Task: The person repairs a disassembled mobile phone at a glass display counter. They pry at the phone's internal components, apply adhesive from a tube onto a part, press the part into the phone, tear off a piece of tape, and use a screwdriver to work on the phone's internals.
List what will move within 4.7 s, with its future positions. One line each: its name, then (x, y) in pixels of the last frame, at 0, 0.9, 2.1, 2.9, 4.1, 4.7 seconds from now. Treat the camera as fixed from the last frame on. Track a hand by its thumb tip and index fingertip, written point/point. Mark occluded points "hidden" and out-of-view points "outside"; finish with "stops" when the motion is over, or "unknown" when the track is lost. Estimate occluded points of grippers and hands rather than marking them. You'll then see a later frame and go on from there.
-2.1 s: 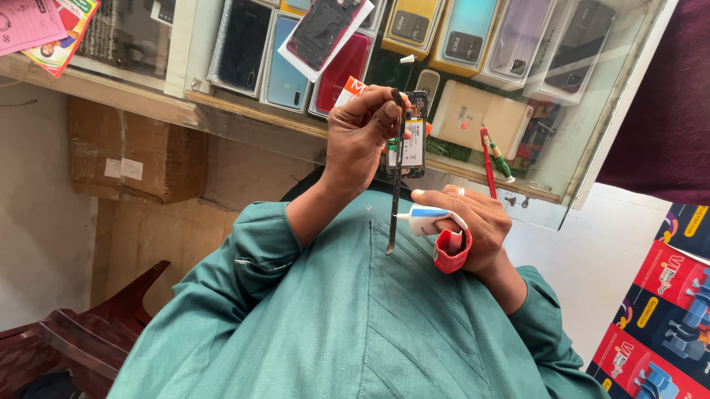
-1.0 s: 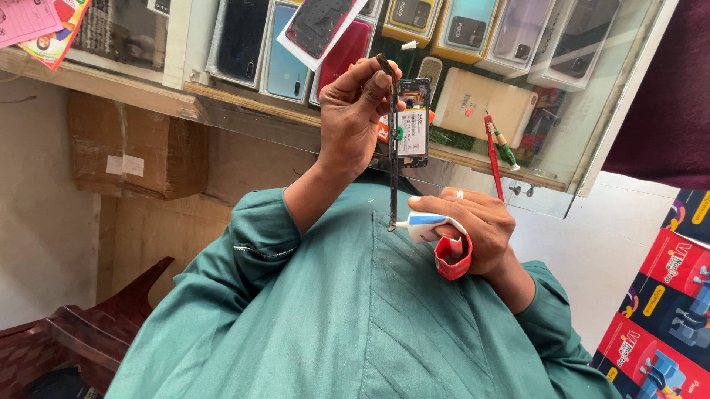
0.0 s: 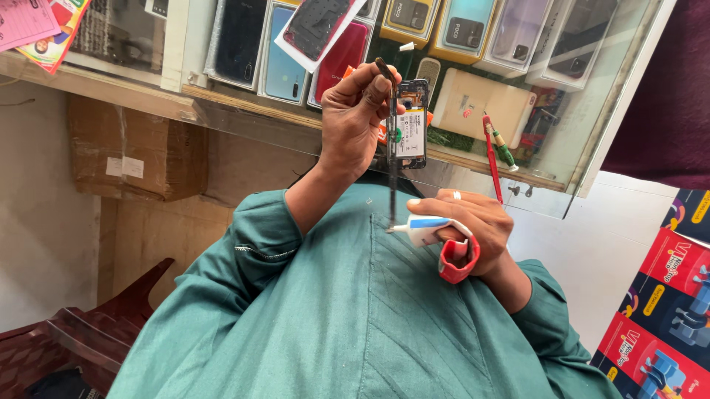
white and red glue tube: (444, 233) (436, 221) (517, 145) (503, 145) (490, 130) (487, 114)
long black phone frame strip: (393, 146) (392, 150) (371, 123) (362, 112) (353, 89) (353, 89)
left hand: (382, 83)/(390, 70) (383, 88)/(392, 74) (370, 84)/(371, 77) (366, 75)/(367, 71) (417, 92)/(413, 88) (412, 109)/(410, 82)
right hand: (427, 218)/(421, 199) (422, 209)/(417, 186) (520, 140)/(490, 133) (511, 139)/(482, 129) (497, 122)/(469, 118) (495, 108)/(466, 104)

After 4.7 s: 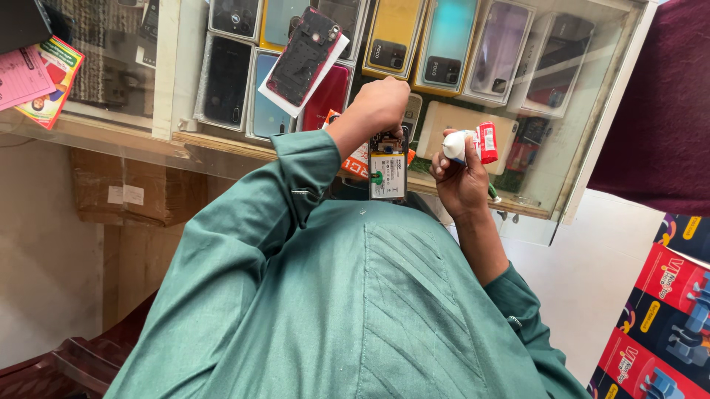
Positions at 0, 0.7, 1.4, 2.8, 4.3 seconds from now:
white and red glue tube: (468, 144) (473, 138) (495, 143) (532, 158) (500, 185)
short dark phone frame corner piece: (417, 142) hidden hidden hidden (452, 157)
left hand: (397, 139)/(394, 114) (392, 139)/(389, 116) (406, 159)/(411, 132) (401, 130)/(437, 110) (434, 167)/(456, 132)
right hand: (475, 138)/(447, 135) (479, 131)/(450, 127) (501, 138)/(473, 129) (544, 157)/(499, 132) (498, 166)/(483, 181)

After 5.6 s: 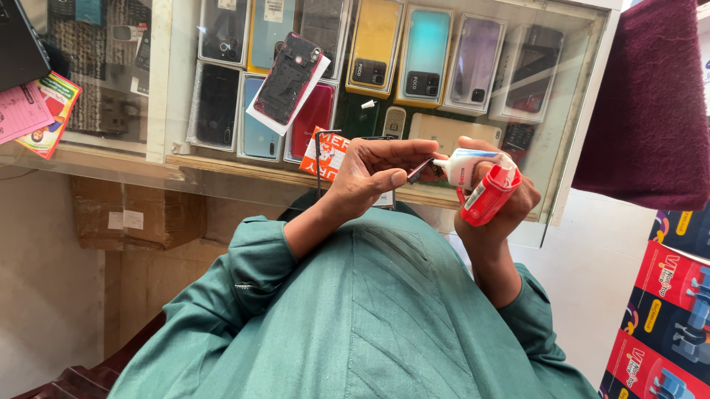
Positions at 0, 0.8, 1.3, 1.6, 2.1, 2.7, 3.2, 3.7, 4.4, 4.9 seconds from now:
white and red glue tube: (479, 177) (477, 181) (478, 184) (481, 186) (479, 186) (480, 189) (485, 182) (475, 181) (469, 190) (466, 193)
right hand: (468, 166)/(474, 180) (465, 167)/(475, 161) (468, 169)/(475, 159) (470, 170)/(476, 166) (471, 167)/(473, 171) (471, 170)/(475, 184) (477, 167)/(477, 187) (465, 163)/(469, 169) (467, 164)/(463, 175) (464, 169)/(457, 172)

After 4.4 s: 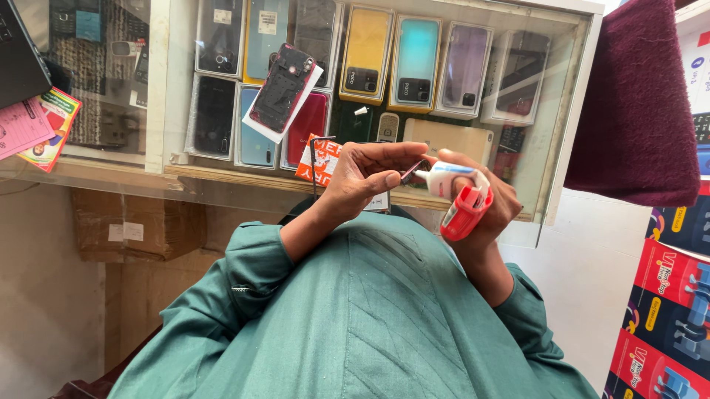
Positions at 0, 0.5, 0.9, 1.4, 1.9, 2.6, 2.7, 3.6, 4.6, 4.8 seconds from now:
white and red glue tube: (459, 193) (456, 196) (455, 197) (453, 200) (551, 169) (538, 169) (529, 163) (470, 162) (497, 204) (498, 203)
short dark phone frame corner piece: (414, 170) (413, 169) (413, 169) (414, 168) (395, 124) (401, 118) stops
small white glue cap: (361, 111) (361, 111) (361, 111) (361, 111) (361, 111) (362, 111) (362, 111) (355, 163) (399, 188) (398, 190)
left hand: (401, 177)/(419, 146) (399, 177)/(419, 146) (399, 178)/(419, 146) (401, 177)/(418, 146) (396, 142)/(401, 97) (374, 101)/(367, 85) (367, 113)/(361, 100) (357, 167)/(361, 154) (405, 195)/(411, 175) (405, 197)/(411, 178)
right hand: (456, 168)/(453, 179) (453, 172)/(447, 175) (452, 173)/(445, 178) (448, 180)/(444, 180) (554, 159)/(521, 160) (548, 163)/(510, 155) (540, 158)/(501, 149) (468, 158)/(429, 148) (486, 208)/(457, 169) (486, 205)/(455, 168)

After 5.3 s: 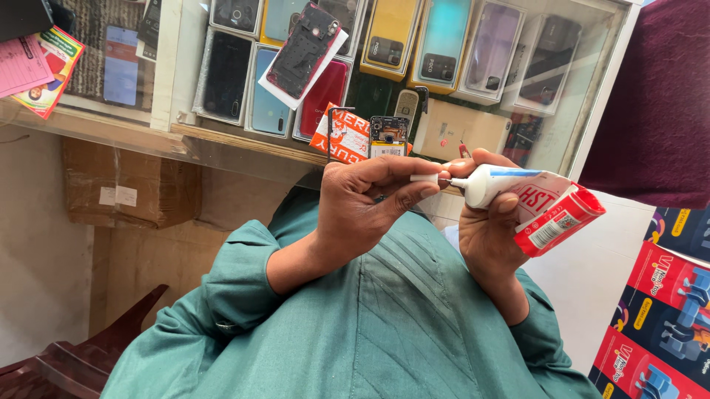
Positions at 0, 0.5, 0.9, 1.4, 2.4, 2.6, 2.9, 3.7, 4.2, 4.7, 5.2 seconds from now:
white and red glue tube: (529, 202) (530, 194) (534, 206) (545, 210) (545, 203) (544, 202) (543, 202) (523, 201) (503, 195) (466, 202) (449, 205)
small white glue cap: (425, 178) (426, 186) (426, 190) (434, 204) (431, 206) (429, 207) (427, 209) (407, 211) (374, 222) (324, 230) (310, 226)
left hand: (427, 187)/(435, 166) (433, 192)/(435, 171) (435, 196)/(436, 177) (440, 207)/(441, 188) (436, 209)/(436, 189) (435, 209)/(434, 191) (434, 213)/(432, 192) (414, 212)/(411, 194) (385, 223)/(379, 201) (339, 231)/(330, 208) (325, 229)/(315, 207)
right hand: (517, 206)/(482, 159) (520, 196)/(478, 155) (514, 210)/(481, 164) (534, 215)/(483, 169) (533, 209)/(479, 168) (531, 209)/(476, 168) (531, 210)/(474, 168) (505, 218)/(461, 167) (489, 208)/(436, 162) (455, 215)/(402, 170) (440, 215)/(391, 171)

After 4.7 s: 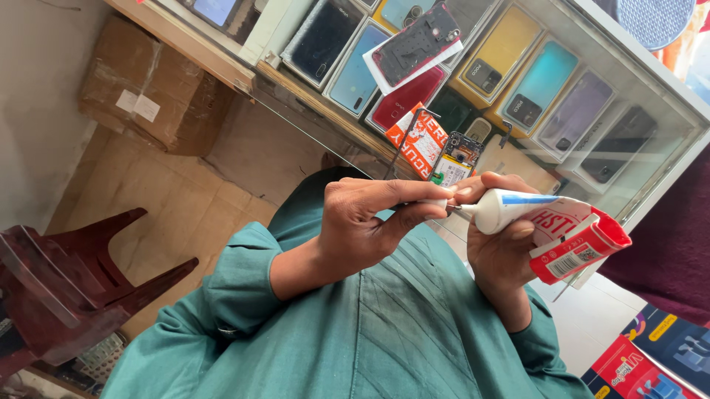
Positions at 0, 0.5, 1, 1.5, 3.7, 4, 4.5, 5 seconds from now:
white and red glue tube: (549, 225) (536, 223) (507, 233) (585, 189) (575, 154) stops
small white glue cap: (437, 203) (426, 197) (433, 203) (547, 160) (557, 179) stops
left hand: (441, 210)/(442, 187) (427, 203)/(429, 181) (432, 208)/(433, 186) (432, 192)/(433, 171) unknown
right hand: (533, 232)/(489, 180) (520, 228)/(478, 177) (467, 238)/(463, 180) (567, 172)/(566, 172) (441, 200)/(482, 199) (420, 197)/(483, 199) (427, 198)/(500, 194) (419, 199)/(501, 181)

